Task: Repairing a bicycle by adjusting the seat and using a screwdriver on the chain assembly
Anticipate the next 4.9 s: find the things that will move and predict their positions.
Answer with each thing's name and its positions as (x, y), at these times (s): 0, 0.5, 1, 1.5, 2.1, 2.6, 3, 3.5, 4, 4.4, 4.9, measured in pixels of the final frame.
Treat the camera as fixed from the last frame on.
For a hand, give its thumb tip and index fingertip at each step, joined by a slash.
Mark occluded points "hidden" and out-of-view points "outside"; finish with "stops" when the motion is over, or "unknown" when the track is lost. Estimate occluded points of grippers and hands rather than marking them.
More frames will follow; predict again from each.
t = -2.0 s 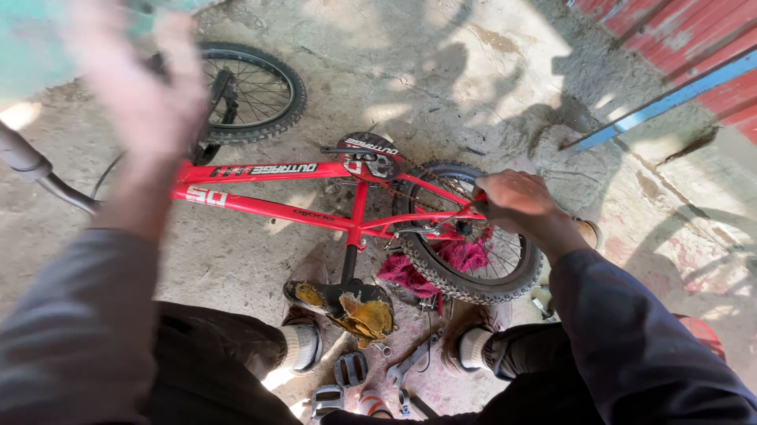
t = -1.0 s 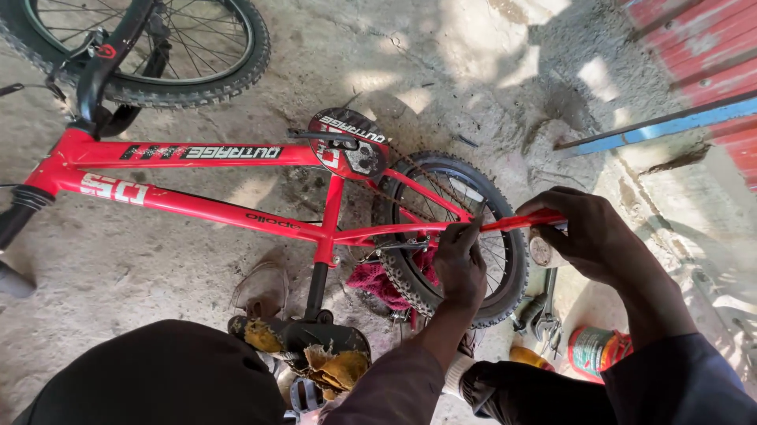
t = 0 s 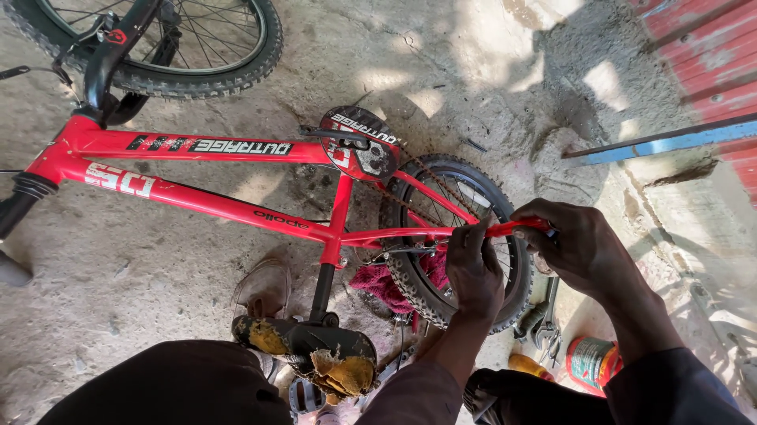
red-handled screwdriver: (509, 228) (506, 228) (506, 227) (505, 228) (500, 231) (482, 224) (480, 226) (478, 227) (476, 228) (479, 230) (473, 230)
left hand: (488, 244)/(490, 216) (487, 241)/(487, 213) (488, 242)/(489, 215) (488, 243)/(489, 215) (487, 243)/(483, 214) (480, 236)/(481, 227) (477, 231)/(480, 231) (461, 228)/(457, 218) (432, 256)/(424, 257) (424, 252)/(424, 243) (428, 253)/(427, 243)
right hand: (524, 239)/(518, 225) (523, 240)/(518, 224) (524, 238)/(519, 222) (525, 239)/(518, 225) (507, 236)/(511, 229) (488, 228)/(491, 204) (468, 209)/(467, 191) (472, 207)/(482, 201) (492, 217)/(471, 194) (503, 224)/(483, 219) (476, 206)/(485, 218)

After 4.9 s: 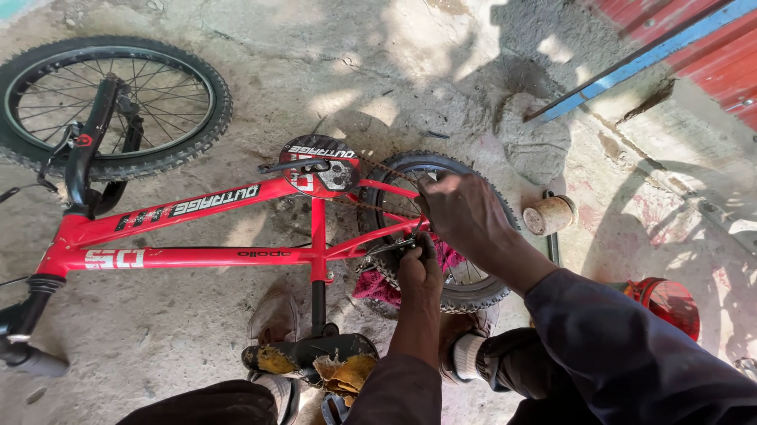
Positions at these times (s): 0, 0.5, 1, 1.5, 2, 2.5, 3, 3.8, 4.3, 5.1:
red-handled screwdriver: (423, 216) (422, 213) (427, 213) (426, 207) (431, 201) (426, 207) (429, 204) (421, 217) (428, 210) (429, 207)
left hand: (416, 249)/(413, 239) (420, 250)/(413, 240) (421, 250)/(413, 238) (414, 245)/(409, 236) (415, 239)/(410, 236) (409, 234)/(409, 235) (411, 234)/(411, 236) (414, 242)/(411, 236) stops
right hand: (417, 194)/(432, 202) (430, 199)/(423, 192) (432, 203)/(435, 194) (431, 201)/(426, 193) (438, 200)/(432, 189) (433, 206)/(426, 195) (433, 205)/(429, 194) (420, 205)/(410, 202) (435, 208)/(427, 203) (438, 205)/(436, 200)

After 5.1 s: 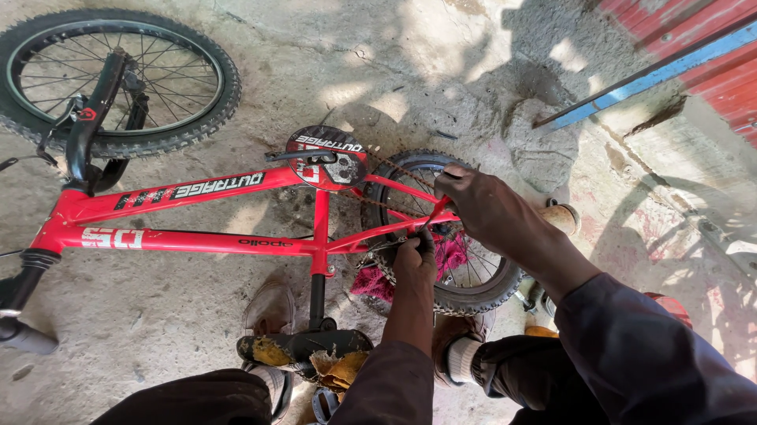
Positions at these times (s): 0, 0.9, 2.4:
right hand: (448, 205)/(447, 200) (444, 213)/(440, 205) (443, 201)/(425, 193)

